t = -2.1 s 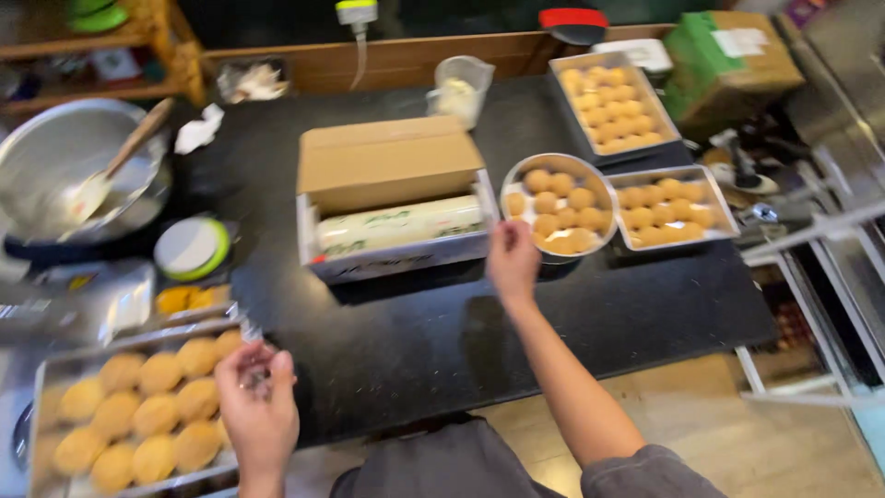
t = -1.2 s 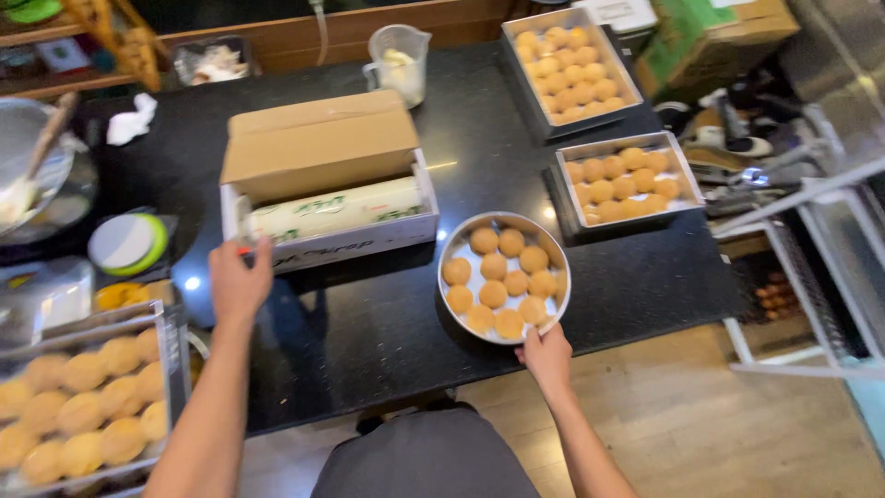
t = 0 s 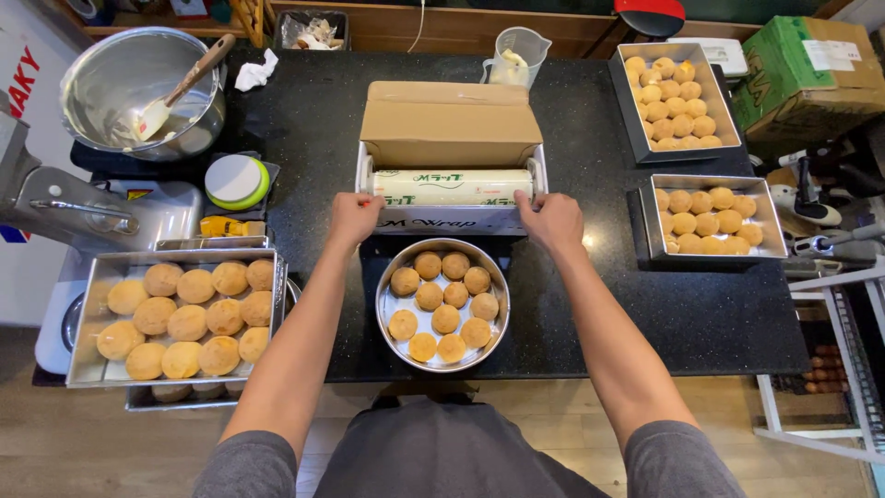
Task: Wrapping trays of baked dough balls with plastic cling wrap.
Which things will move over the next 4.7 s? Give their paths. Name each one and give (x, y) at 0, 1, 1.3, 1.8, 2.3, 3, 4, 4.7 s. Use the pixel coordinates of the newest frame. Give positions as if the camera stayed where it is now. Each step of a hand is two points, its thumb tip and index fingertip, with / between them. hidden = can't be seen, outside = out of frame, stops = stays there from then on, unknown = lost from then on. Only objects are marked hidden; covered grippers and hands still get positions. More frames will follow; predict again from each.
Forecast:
sheet of clear cling wrap: hidden (450, 144) (477, 146) (450, 313) (453, 299) (455, 307) (455, 310) (453, 299)
left hand: (381, 201)/(376, 203) (363, 115)/(371, 128) (312, 99)/(331, 133) (373, 370)/(376, 380) (387, 317)/(394, 329) (390, 338)/(391, 329) (386, 239)/(387, 242) (404, 227)/(410, 240)
right hand: (519, 192)/(536, 211) (534, 128)/(533, 140) (663, 113)/(654, 154) (520, 366)/(524, 381) (536, 306)/(519, 316) (522, 326)/(522, 320) (410, 230)/(411, 224) (496, 233)/(499, 245)

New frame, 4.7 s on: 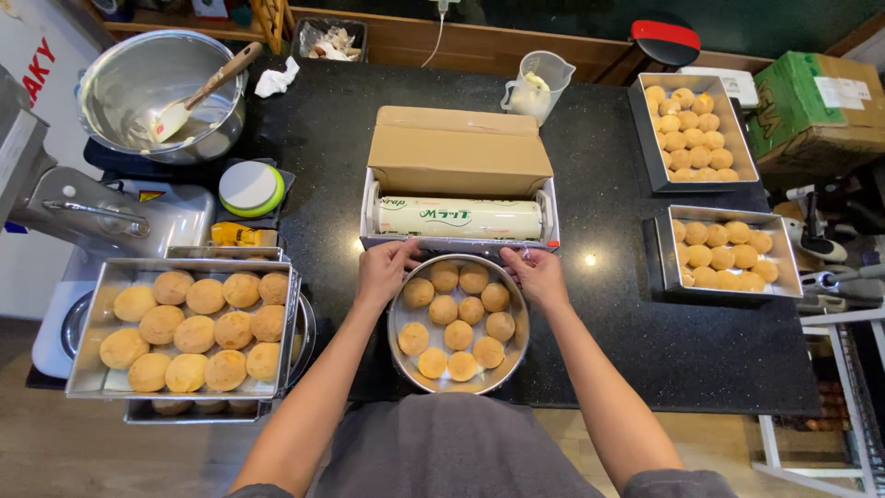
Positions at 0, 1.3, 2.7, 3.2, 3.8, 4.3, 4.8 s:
round metal pan of dough balls: (458, 324) (460, 334) (455, 338) (451, 339) (456, 332) (474, 314) (465, 316)
sheet of clear cling wrap: (458, 315) (459, 334) (455, 338) (452, 339) (457, 332) (474, 313) (464, 315)
left hand: (413, 241)/(418, 254) (397, 319)/(391, 312) (382, 350)/(385, 338) (386, 369)/(388, 373) (390, 355)/(399, 364) (402, 318)/(401, 310) (413, 268)/(408, 272)
right hand: (505, 252)/(506, 263) (508, 322)/(528, 303) (534, 344)/(519, 326) (526, 350)/(514, 361) (526, 346)/(516, 357) (537, 354)/(530, 354) (527, 343)/(512, 349)

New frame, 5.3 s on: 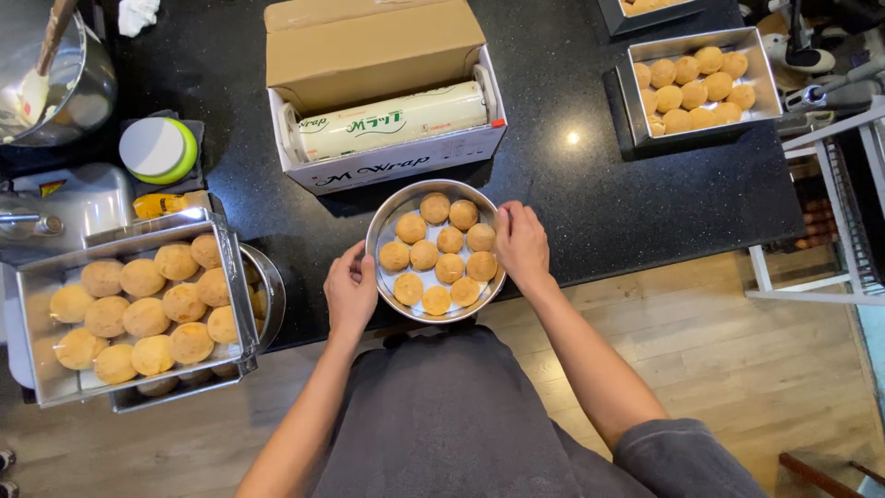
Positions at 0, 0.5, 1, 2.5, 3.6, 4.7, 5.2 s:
round metal pan of dough balls: (436, 250) (382, 266) (82, 286) (99, 314) stops
small rectangular metal tray of dough balls: (697, 86) (697, 86) (697, 86) (677, 124) (435, 254) stops
sheet of clear cling wrap: (436, 250) (382, 266) (76, 285) (88, 315) stops
sheet of clear cling wrap: hidden hidden hidden hidden hidden (412, 30) (436, 279)
left hand: (369, 260)/(363, 244) (296, 272)/(278, 250) outside (304, 162)/(279, 156) (354, 148)/(337, 161) outside/(257, 9) (364, 375)/(364, 389)
right hand: (501, 212)/(503, 214) (479, 216)/(477, 240) (145, 202)/(170, 214) (638, 182)/(631, 195) (517, 168)/(545, 143) outside (528, 332)/(535, 343)

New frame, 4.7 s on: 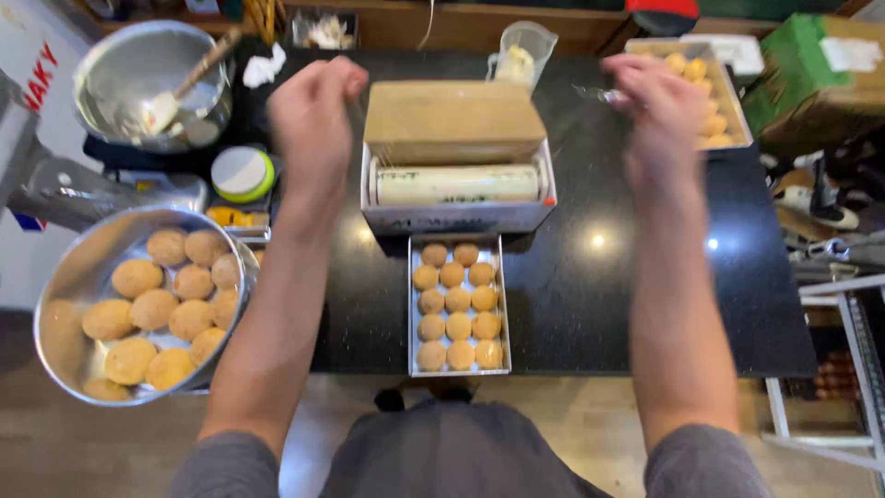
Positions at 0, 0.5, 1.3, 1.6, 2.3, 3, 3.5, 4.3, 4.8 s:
sheet of clear cling wrap: (477, 118) (451, 329) (455, 317) (455, 313) (459, 304) (461, 299) (462, 301) (453, 318) (458, 314)
left hand: (342, 64)/(359, 86) (369, 411)/(367, 425) (376, 313)/(379, 310) (514, 212)/(507, 202) (357, 230)/(354, 240) (414, 233)/(413, 240) (404, 225)/(409, 240) (399, 272)/(394, 268) (403, 294)/(403, 294)
right hand: (628, 77)/(618, 69) (534, 395)/(540, 407) (529, 311)/(522, 317) (538, 229)/(529, 230) (519, 248)/(511, 244) (516, 226)/(510, 232) (515, 221)/(510, 233) (495, 273)/(498, 263) (503, 273)/(499, 281)

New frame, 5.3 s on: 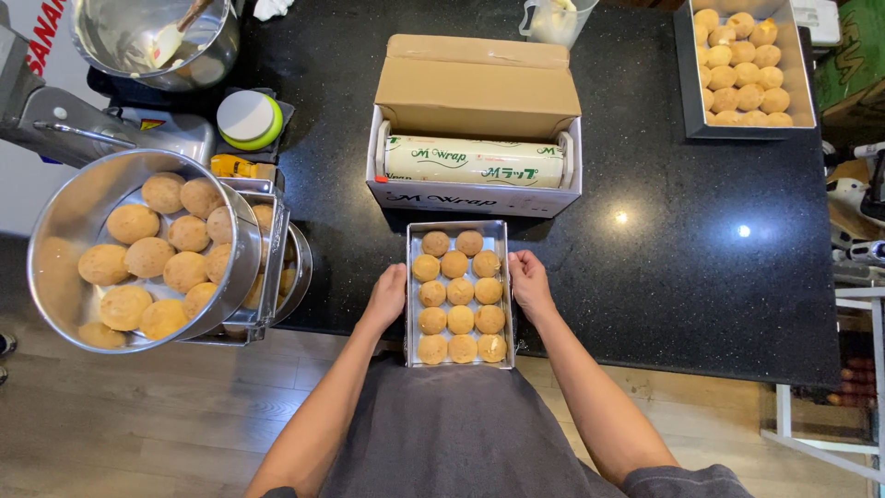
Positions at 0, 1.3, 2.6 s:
sheet of clear cling wrap: (459, 295) (455, 295) (461, 275)
left hand: (399, 265)/(408, 277) (404, 286)/(400, 251) (416, 338)/(410, 332)
right hand: (510, 253)/(506, 263) (504, 256)/(510, 241) (518, 312)/(518, 321)

